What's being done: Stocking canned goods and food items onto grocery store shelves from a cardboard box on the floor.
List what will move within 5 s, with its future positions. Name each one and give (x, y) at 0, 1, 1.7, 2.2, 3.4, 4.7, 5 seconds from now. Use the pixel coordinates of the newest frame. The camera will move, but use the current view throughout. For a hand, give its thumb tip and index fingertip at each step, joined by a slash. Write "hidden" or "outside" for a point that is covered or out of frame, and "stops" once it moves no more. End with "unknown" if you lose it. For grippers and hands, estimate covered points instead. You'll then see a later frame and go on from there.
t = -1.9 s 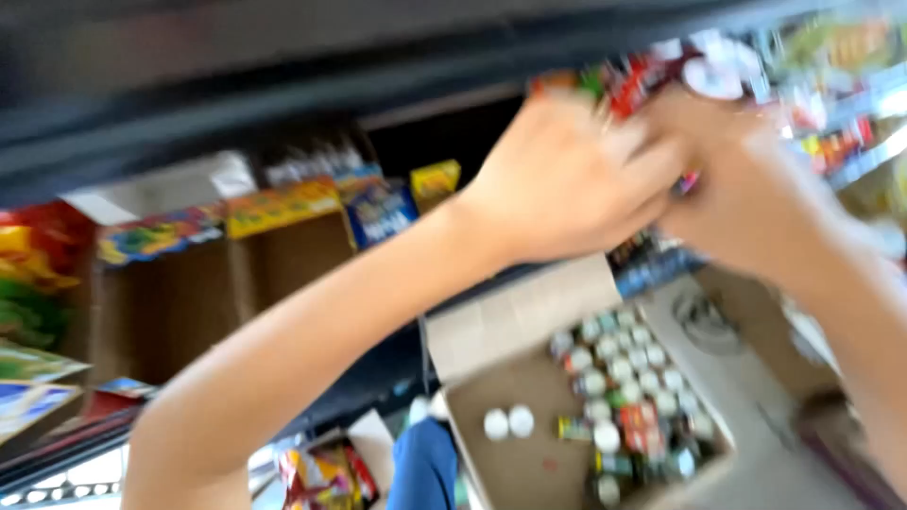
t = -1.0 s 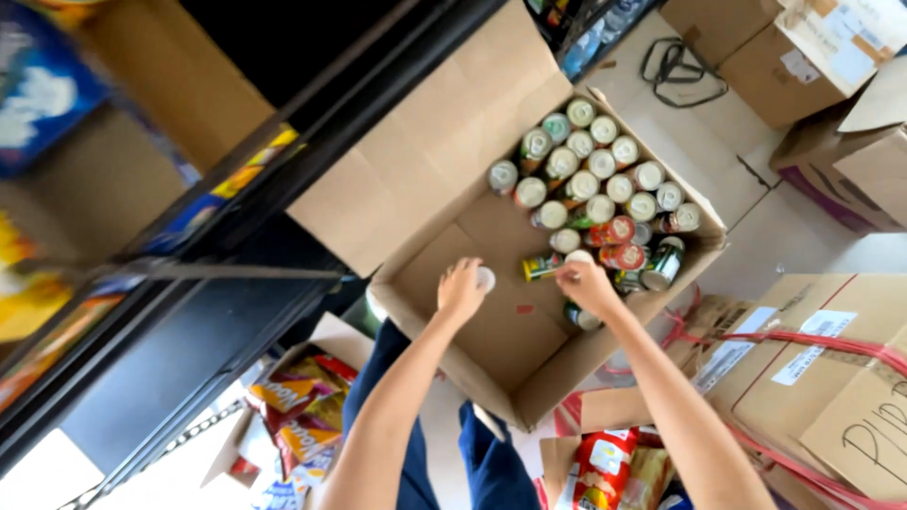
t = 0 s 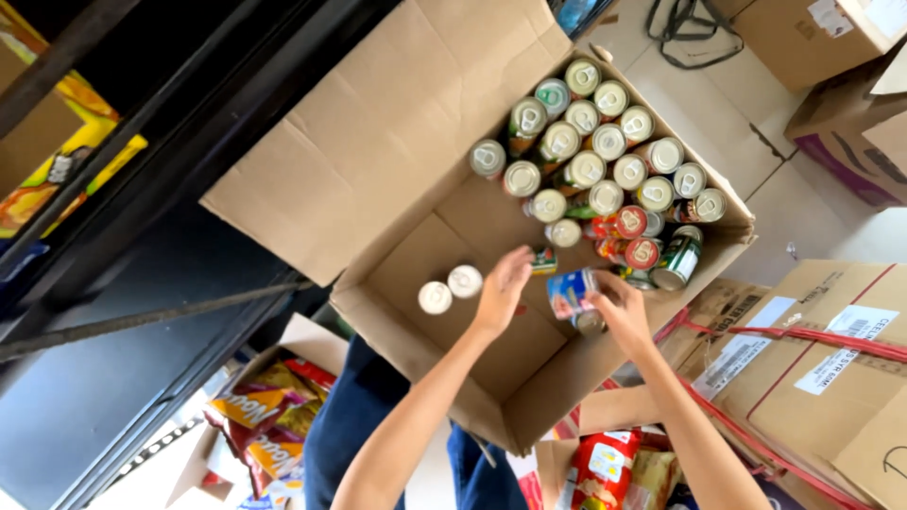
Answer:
blue Vienna sausage can: (571, 293) (444, 260) (483, 236) (481, 196) hidden hidden hidden
blue Vienna sausage can: (465, 280) hidden (578, 301) (729, 369) hidden hidden hidden
left hand: (528, 270)/(519, 247) (375, 226)/(432, 235) (379, 211)/(443, 261) unknown
right hand: (591, 295)/(589, 277) (451, 279)/(447, 260) (631, 316)/(540, 242) unknown

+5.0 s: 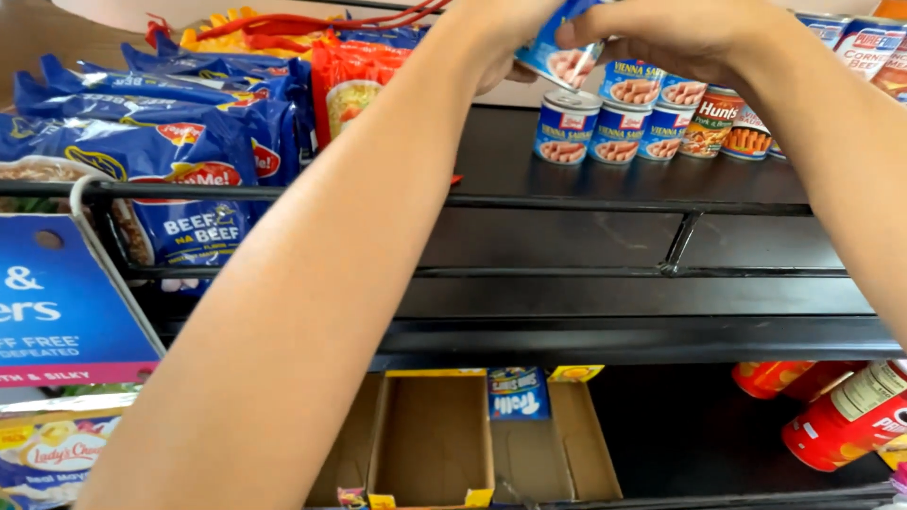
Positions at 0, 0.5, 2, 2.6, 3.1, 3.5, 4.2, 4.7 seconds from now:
blue Vienna sausage can: (561, 47) (577, 71) hidden hidden hidden hidden hidden hidden
left hand: outside/(578, 15) (583, 39)/(568, 37) outside/(901, 340) outside outside outside outside outside
right hand: (568, 39)/(556, 33) (560, 75)/(573, 36) outside outside outside outside outside outside

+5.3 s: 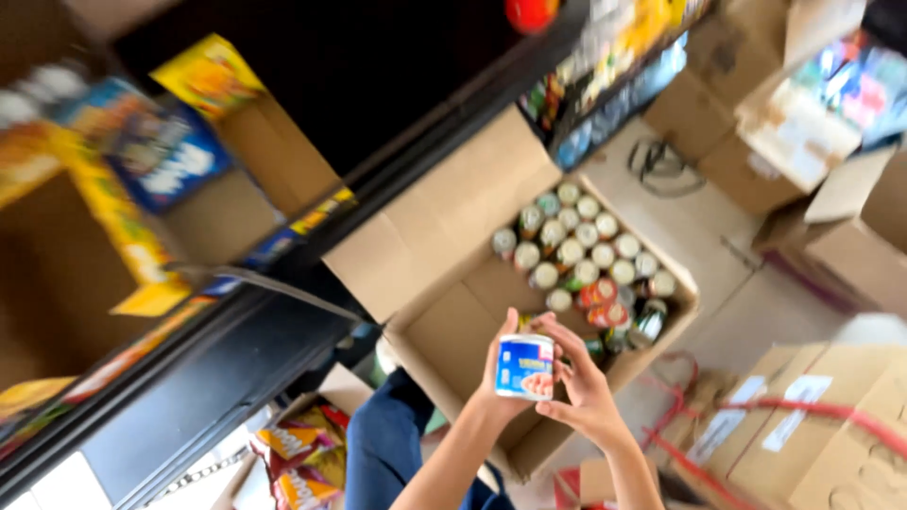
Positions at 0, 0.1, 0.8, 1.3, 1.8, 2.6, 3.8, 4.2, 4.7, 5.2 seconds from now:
blue Vienna sausage can: (524, 367) (524, 354) (328, 200) hidden hidden outside hidden hidden hidden hidden
left hand: (509, 310)/(550, 316) (508, 305)/(553, 310) (113, 398)/(58, 116) unknown
right hand: (540, 411)/(554, 326) (536, 408)/(550, 330) (297, 400)/(144, 165) unknown

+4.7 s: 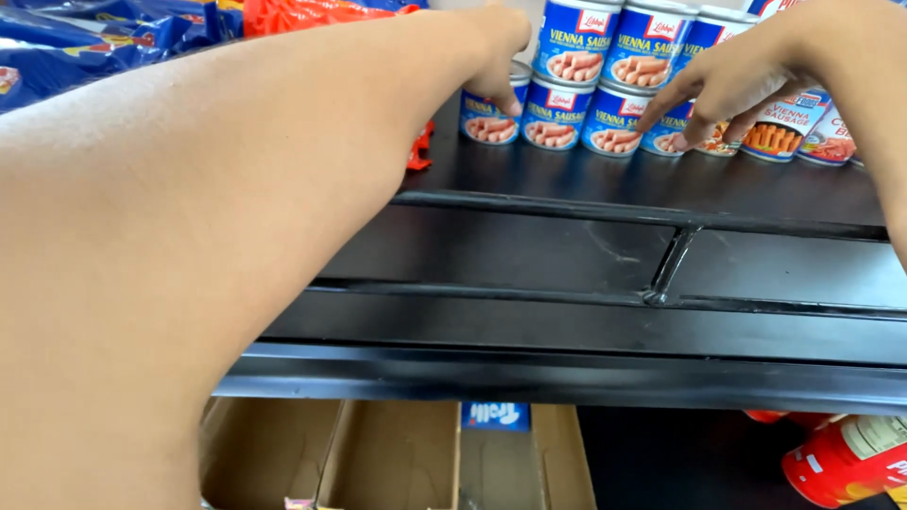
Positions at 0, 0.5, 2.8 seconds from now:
blue Vienna sausage can: (492, 108) (490, 109) (513, 115)
left hand: (506, 116)/(500, 59) (500, 118)/(493, 64) (529, 100)/(525, 59)
right hand: (693, 150)/(639, 133) (672, 130)/(627, 108) (810, 12)/outside

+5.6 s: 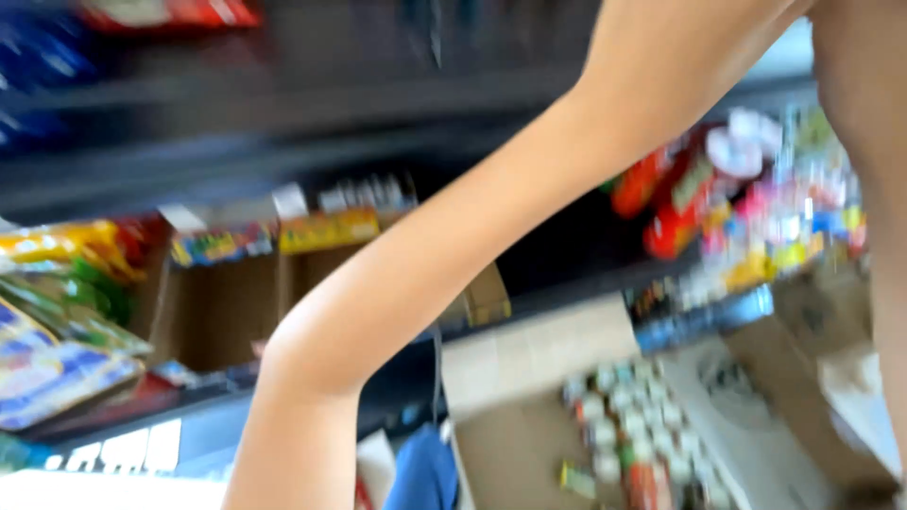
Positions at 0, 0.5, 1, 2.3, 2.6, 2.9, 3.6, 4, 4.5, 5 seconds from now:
green and yellow Mega sardines can: (577, 480) (577, 480) (577, 480) (575, 503) outside (582, 487) (584, 425) (372, 249) outside outside
green and yellow Mega sardines can: hidden (653, 499) hidden (627, 508) (623, 506) (647, 498) (648, 456) (513, 279) outside outside

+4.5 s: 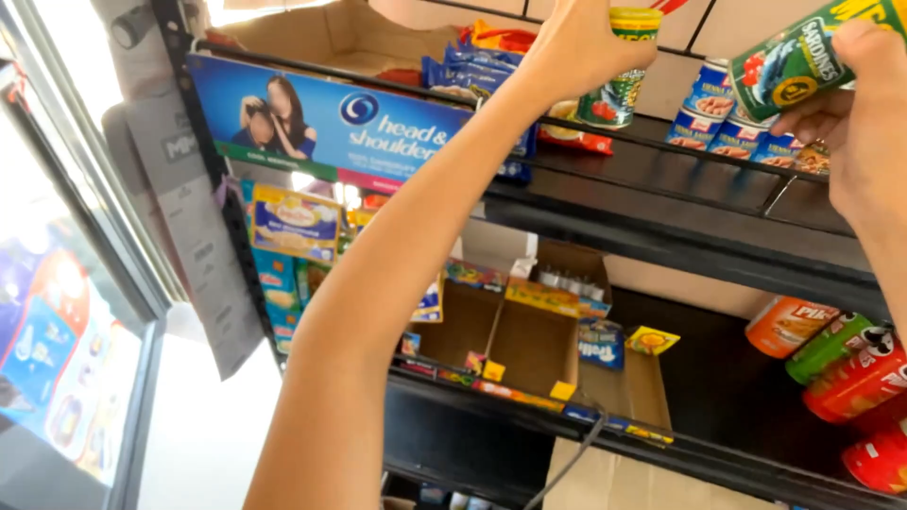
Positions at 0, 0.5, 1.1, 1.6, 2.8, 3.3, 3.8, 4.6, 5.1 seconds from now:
green and yellow Mega sardines can: (618, 71) (585, 133) (675, 168) (694, 173) (696, 164) (696, 164) (696, 164) hidden hidden
green and yellow Mega sardines can: (808, 60) (731, 71) (803, 91) (805, 107) (682, 157) (663, 169) (657, 161) hidden hidden
left hand: (649, 49)/(633, 18) (613, 120)/(626, 63) (728, 145)/(727, 112) (760, 150)/(745, 132) (731, 88)/(703, 105) (728, 111)/(703, 100) unknown
right hand: (848, 48)/(805, 77) (759, 38)/(763, 49) (819, 57)/(829, 57) (832, 72)/(840, 77) (719, 122)/(689, 110) (711, 109)/(693, 123) unknown

